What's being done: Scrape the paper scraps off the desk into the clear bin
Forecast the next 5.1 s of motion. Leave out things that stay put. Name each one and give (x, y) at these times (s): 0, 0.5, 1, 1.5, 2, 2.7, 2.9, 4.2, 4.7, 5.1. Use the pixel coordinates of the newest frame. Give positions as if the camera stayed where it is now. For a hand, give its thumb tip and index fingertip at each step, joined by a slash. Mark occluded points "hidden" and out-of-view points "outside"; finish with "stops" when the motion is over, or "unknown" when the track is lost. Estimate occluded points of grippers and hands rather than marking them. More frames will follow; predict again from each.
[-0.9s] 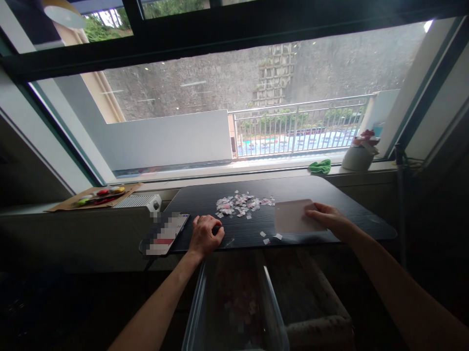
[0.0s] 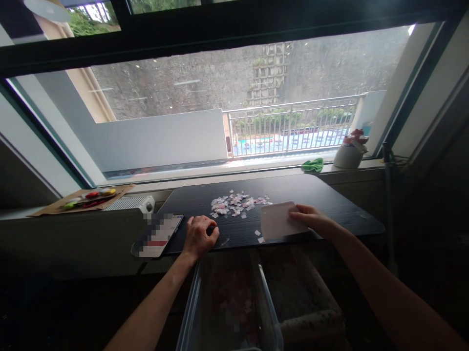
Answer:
white plastic scraper card: (278, 220) (281, 220) (281, 222) (271, 217) (268, 219) (273, 217) (268, 204) (272, 218) (284, 218) (284, 220)
small white paper scrap: (257, 233) (257, 233) (257, 233) (257, 238) (264, 238) (264, 238) (264, 238) (264, 238) (264, 238) (273, 236)
left hand: (216, 228)/(216, 229) (216, 228)/(216, 229) (216, 228)/(216, 228) (216, 228)/(216, 228) (216, 227)/(216, 228) (216, 228)/(216, 228) (216, 228)/(216, 229) (216, 228)/(216, 229) (243, 237)/(245, 232) (249, 235)/(254, 230)
right hand: (286, 215)/(284, 213) (290, 214)/(289, 213) (288, 216)/(286, 214) (279, 213)/(279, 210) (275, 215)/(276, 213) (282, 212)/(283, 210) (277, 204)/(276, 202) (280, 214)/(280, 212) (294, 215)/(294, 213) (295, 218)/(295, 216)

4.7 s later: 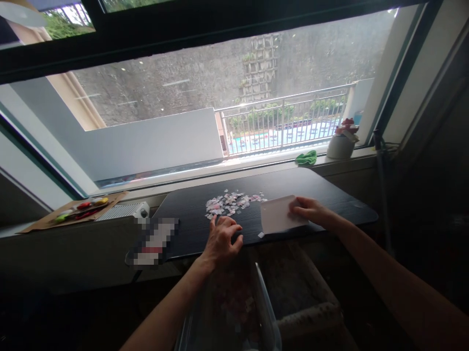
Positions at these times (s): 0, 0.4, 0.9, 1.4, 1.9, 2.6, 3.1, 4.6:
white plastic scraper card: (278, 214) (279, 216) (287, 210) (292, 219) (252, 213) (252, 220) (253, 219) (252, 208)
small white paper scrap: (261, 235) (267, 233) (276, 227) (285, 250) hidden hidden hidden hidden
left hand: (239, 237)/(241, 232) (245, 234)/(250, 228) (234, 231)/(238, 226) (223, 225)/(225, 222) (218, 222)/(222, 221) stops
right hand: (288, 210)/(288, 208) (290, 213)/(290, 211) (296, 207)/(295, 204) (302, 215)/(301, 212) (262, 211)/(263, 212) (262, 214)/(262, 215) (263, 214)/(263, 215) (259, 205)/(259, 203)

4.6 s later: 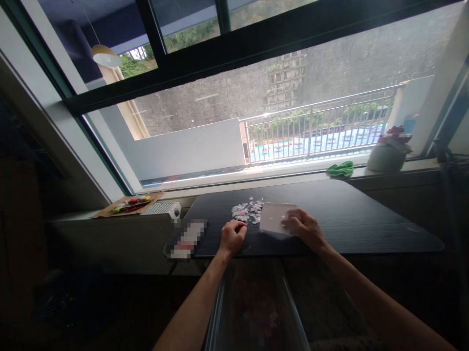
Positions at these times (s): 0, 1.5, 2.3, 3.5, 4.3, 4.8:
white plastic scraper card: (279, 218) (273, 215) (278, 215) (270, 223) (265, 231) (284, 232)
left hand: (243, 228)/(247, 228) (244, 228)/(247, 228) (244, 228)/(247, 229) (242, 226)/(246, 224) (236, 234)/(239, 232) (236, 234)/(239, 232)
right hand: (287, 216)/(286, 214) (282, 219)/(280, 215) (284, 219)/(284, 215) (278, 225)/(279, 222) (273, 231)/(275, 229) (294, 237)/(296, 237)

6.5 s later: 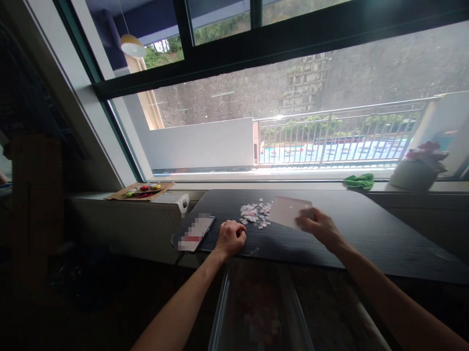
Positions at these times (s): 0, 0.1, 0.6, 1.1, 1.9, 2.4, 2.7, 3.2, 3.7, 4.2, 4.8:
white plastic scraper card: (289, 213) (283, 213) (282, 222) (287, 218) (320, 238) (320, 235) (290, 225) (273, 219) (281, 223) (331, 236) (329, 242)
right hand: (297, 216)/(298, 214) (291, 217)/(292, 215) (292, 225)/(291, 221) (295, 221)/(295, 218) (335, 240)/(332, 237) (336, 238)/(331, 232) (299, 229)/(301, 224) (280, 223)/(282, 221) (293, 228)/(293, 224) (344, 239)/(344, 234) (345, 247)/(342, 241)

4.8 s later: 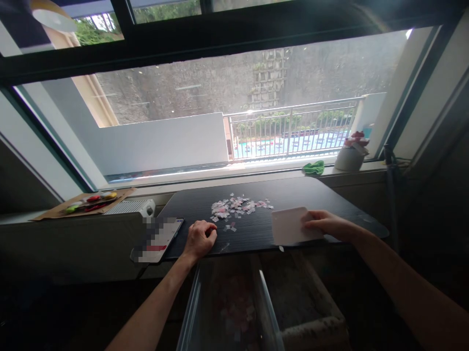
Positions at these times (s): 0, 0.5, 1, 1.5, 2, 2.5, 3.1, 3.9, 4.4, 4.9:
white plastic scraper card: (290, 225) (258, 213) (249, 215) (253, 226) (243, 228) (250, 233) (248, 220) (242, 215) (248, 226) (248, 227)
right hand: (302, 227)/(300, 222) (266, 216)/(267, 212) (256, 218)/(258, 213) (261, 229)/(261, 224) (252, 229)/(252, 225) (258, 235)/(259, 230) (256, 225)/(256, 219) (248, 219)/(249, 216) (255, 229)/(256, 224) (256, 229)/(256, 225)

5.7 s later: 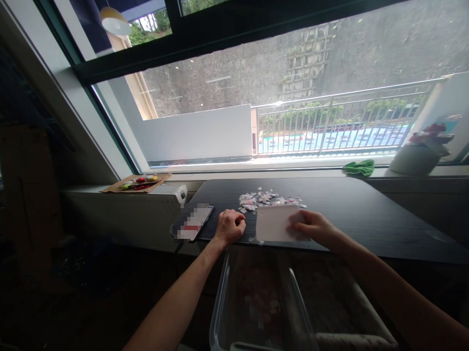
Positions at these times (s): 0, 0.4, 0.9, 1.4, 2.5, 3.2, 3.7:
white plastic scraper card: (278, 224) (282, 225) (284, 223) (270, 226) (264, 205) (278, 211) (291, 207)
right hand: (288, 227)/(289, 222) (292, 230)/(293, 225) (295, 228)/(296, 223) (280, 227)/(282, 223) (271, 207)/(270, 204) (291, 213)/(289, 210) (301, 210)/(300, 208)

